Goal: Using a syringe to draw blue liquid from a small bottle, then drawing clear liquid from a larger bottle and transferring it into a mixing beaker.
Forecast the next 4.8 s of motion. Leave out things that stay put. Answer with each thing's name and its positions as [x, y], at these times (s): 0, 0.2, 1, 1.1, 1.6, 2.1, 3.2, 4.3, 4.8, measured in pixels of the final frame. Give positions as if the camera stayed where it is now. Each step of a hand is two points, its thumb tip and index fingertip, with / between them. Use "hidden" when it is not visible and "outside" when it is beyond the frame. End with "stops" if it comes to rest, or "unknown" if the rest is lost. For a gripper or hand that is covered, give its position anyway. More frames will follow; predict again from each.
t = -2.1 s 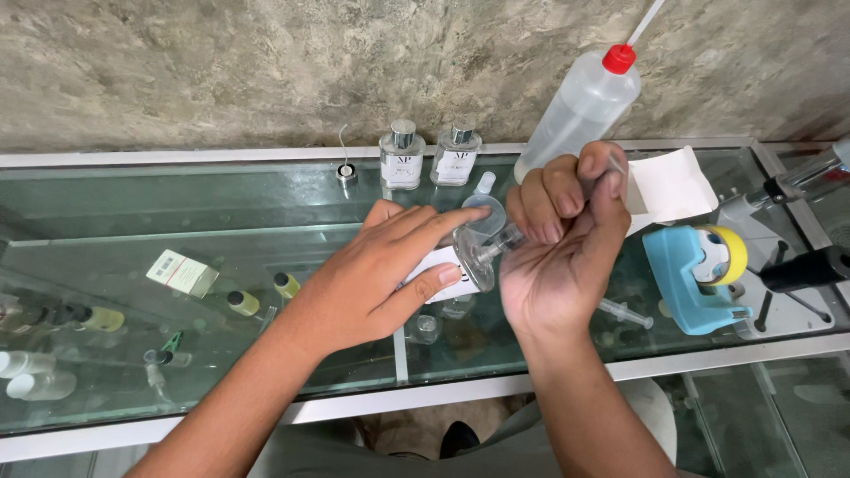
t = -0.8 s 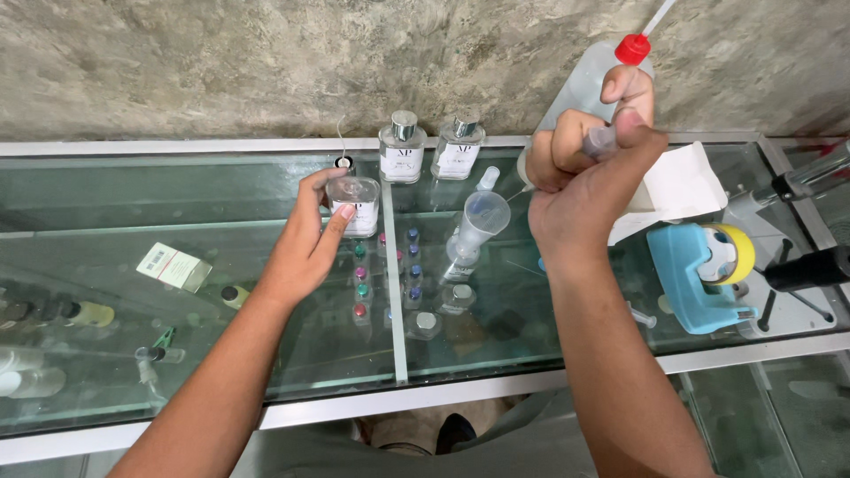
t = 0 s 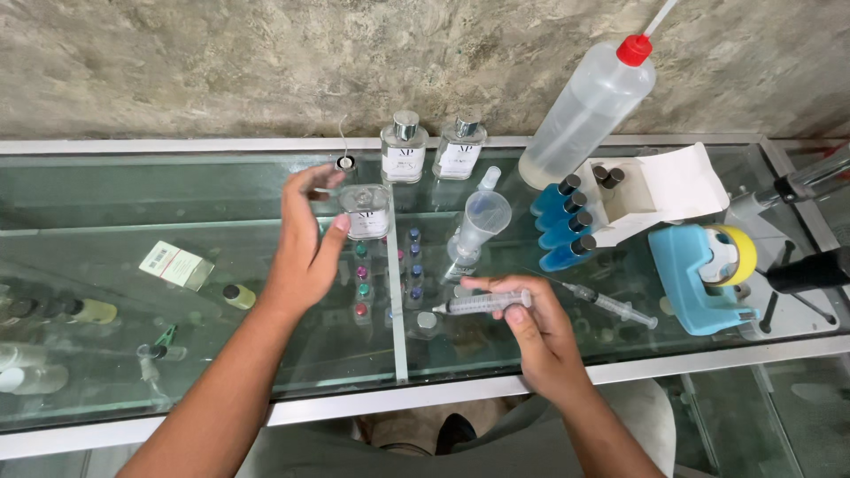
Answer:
glass perfume bottle with white label: [364, 214] [364, 214] [364, 214] [364, 214] [364, 214] [373, 199] [390, 229] [387, 237] [389, 240]
clear plastic syringe with needle: [485, 303] [481, 300] [464, 307] stops
silver spray pump cap with dip tube: [345, 165] [345, 165] [313, 142] [401, 215] [514, 142] [490, 141] [409, 203] [403, 212] [406, 219]
left hand: [342, 215]/[328, 170] [296, 193]/[293, 158] [328, 166]/[321, 137] [396, 232]/[393, 192] [389, 238]/[339, 145] [395, 222]/[373, 188] [421, 250]/[392, 215] [422, 260]/[393, 227] [423, 265]/[397, 230]
right hand: [511, 308]/[495, 297] [497, 317]/[489, 300] [482, 317]/[462, 306] [488, 301]/[451, 267] [517, 163]/[519, 123] [487, 141]/[501, 107] [409, 211]/[408, 170] [393, 232]/[395, 210] [392, 233]/[406, 219]

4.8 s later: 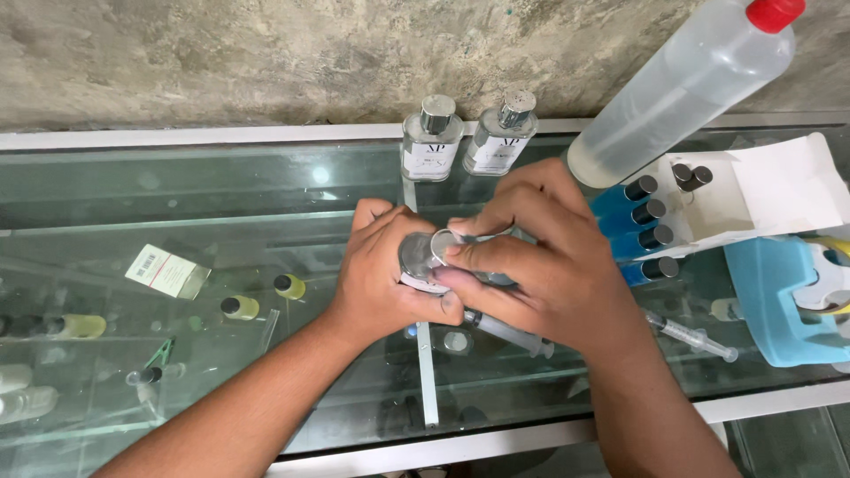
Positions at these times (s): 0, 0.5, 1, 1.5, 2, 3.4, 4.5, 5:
glass perfume bottle with white label: [421, 264] [422, 267] [426, 269] [419, 286] [420, 280] [370, 185] [353, 161] [358, 161]
clear plastic syringe with needle: [509, 333] [509, 333] [509, 333] [509, 333] [509, 333] [509, 333] [536, 353] [799, 342]
silver spray pump cap with dip tube: [449, 247] [451, 253] [451, 258] [444, 271] [452, 273] [371, 160] [346, 126] [354, 126]
left hand: [464, 296]/[431, 250] [467, 298]/[433, 249] [471, 299]/[441, 251] [447, 329]/[428, 266] [448, 327]/[431, 257] [413, 205]/[361, 164] [384, 183]/[309, 121] [537, 284]/[506, 201]
right hand: [434, 272]/[455, 259] [445, 271]/[448, 255] [438, 268]/[446, 263] [464, 292]/[427, 270] [450, 290]/[436, 249] [481, 277]/[517, 217] [542, 372]/[540, 340] outside/[828, 320]

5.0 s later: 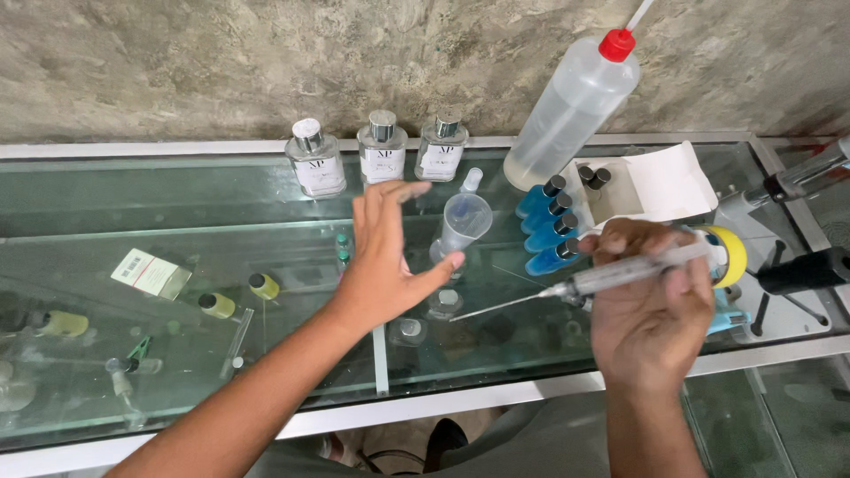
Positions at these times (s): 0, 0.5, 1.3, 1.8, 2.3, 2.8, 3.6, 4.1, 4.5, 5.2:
clear plastic syringe with needle: [624, 272] [632, 128] [474, 195] [468, 192] [466, 194] [466, 197] [465, 197] [461, 192] [455, 194] [456, 207]
translucent plastic measuring cylinder: [460, 228] [439, 244] [435, 264] [436, 263] [436, 262] [437, 262] [435, 266] stops
left hand: [457, 255]/[430, 189] [451, 266]/[447, 239] [459, 281]/[453, 256] [457, 280]/[450, 261] [453, 282]/[446, 265] [455, 280]/[448, 261] [453, 286]/[442, 268] stops
right hand: [665, 275]/[642, 255] [670, 125]/[651, 103] [501, 164]/[478, 160] [493, 156]/[467, 148] [493, 157]/[461, 145] [494, 159]/[461, 148] [491, 161]/[461, 153] [481, 151]/[465, 155] [470, 155]/[460, 165] [479, 165]/[465, 177]

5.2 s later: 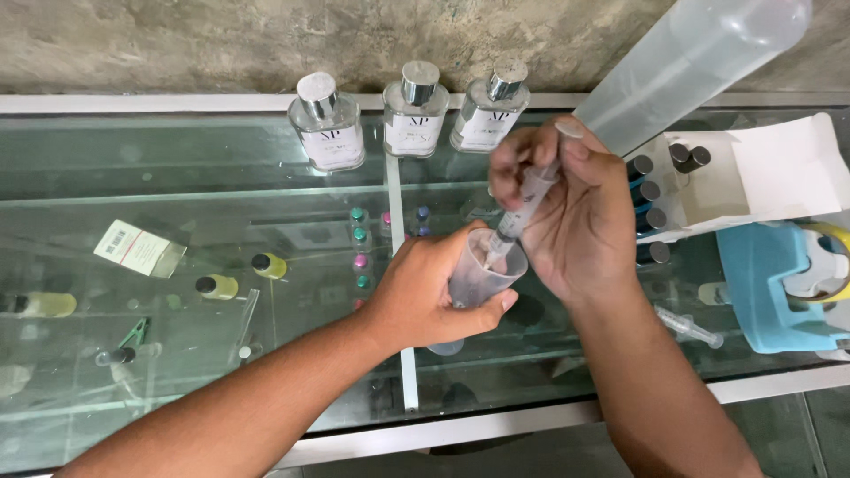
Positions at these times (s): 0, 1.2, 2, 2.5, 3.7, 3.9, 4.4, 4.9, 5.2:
clear plastic syringe with needle: [525, 206] [530, 209] [532, 205] [542, 211] [571, 227] [574, 234] stops
left hand: [508, 302]/[486, 272] [508, 307]/[495, 271] [508, 308]/[496, 275] [508, 307]/[496, 275] [510, 317]/[497, 281] [513, 321]/[501, 280] stops
right hand: [563, 148]/[540, 163] [580, 142]/[567, 161] [602, 132]/[559, 117] [621, 119]/[589, 132] [721, 122]/[626, 165] [720, 129]/[636, 208] [692, 152]/[651, 185] [644, 178]/[649, 142] [616, 170]/[647, 143]

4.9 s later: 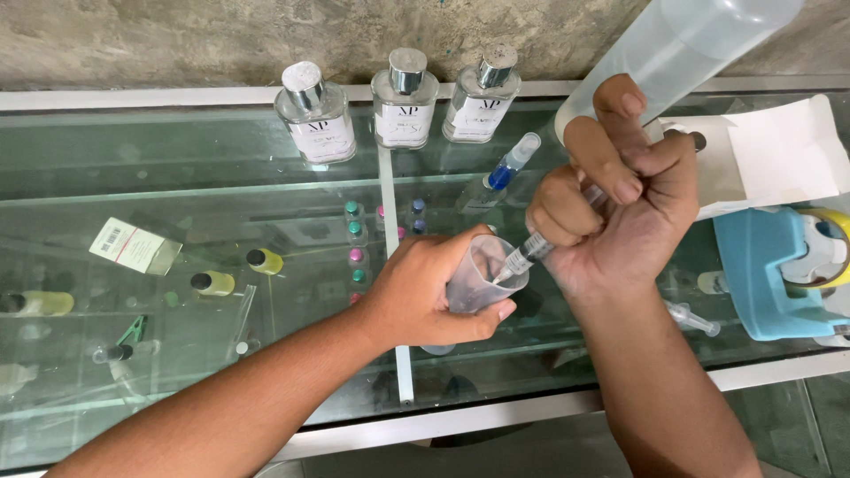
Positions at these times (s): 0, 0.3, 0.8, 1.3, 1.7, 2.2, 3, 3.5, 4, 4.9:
clear plastic syringe with needle: [560, 224] [559, 226] [496, 198] [496, 194] [506, 203] [513, 203] [518, 206] [524, 211] [523, 201] [535, 197]
translucent plastic measuring cylinder: [479, 278] [479, 279] [457, 262] [466, 267] [471, 275] [470, 272] [472, 275] [472, 277] [475, 275] [478, 273]
left hand: [506, 313]/[497, 271] [505, 311]/[498, 272] [489, 287]/[473, 249] [494, 293]/[482, 250] [499, 302]/[494, 247] [496, 301]/[484, 265] [497, 304]/[479, 263] [498, 308]/[481, 267] [501, 308]/[488, 269] [503, 306]/[495, 267]
right hand: [631, 163]/[635, 126] [604, 156]/[633, 126] [536, 148]/[507, 100] [527, 133]/[500, 143] [550, 129]/[519, 145] [588, 132]/[556, 163] [590, 110]/[552, 151] [598, 123]/[580, 159] [601, 110]/[563, 144] [618, 100]/[584, 133]

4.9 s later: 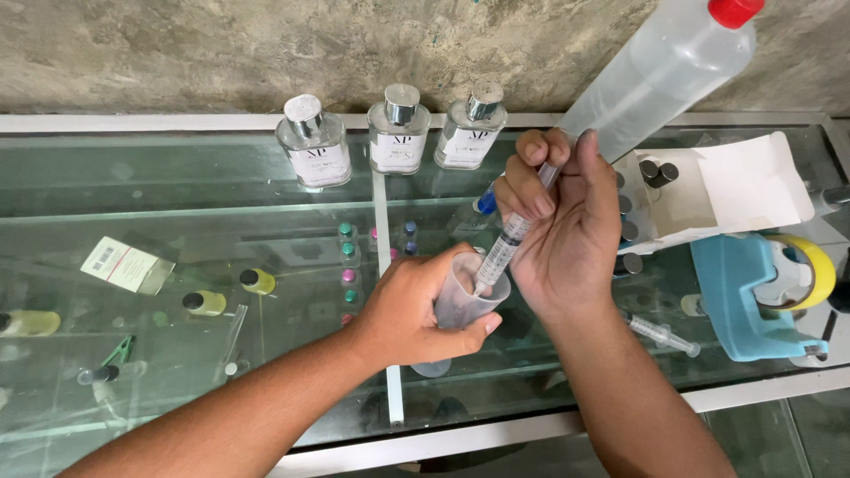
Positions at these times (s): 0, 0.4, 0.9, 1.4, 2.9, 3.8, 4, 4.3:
clear plastic syringe with needle: [518, 223] [520, 225] [527, 232] [540, 244] [493, 213] [516, 199] [563, 182] [608, 210]
left hand: [490, 327]/[482, 288] [491, 326]/[483, 287] [491, 324]/[479, 290] [493, 334]/[479, 297] [484, 316]/[467, 285] [485, 308]/[489, 275] [481, 309]/[489, 280] [484, 318]/[493, 289]
right hand: [591, 137]/[562, 165] [594, 138]/[560, 164] [629, 139]/[571, 164] [620, 172]/[589, 187] [520, 167]/[488, 156] [554, 152]/[521, 139] [628, 136]/[591, 103] [693, 177]/[612, 151]

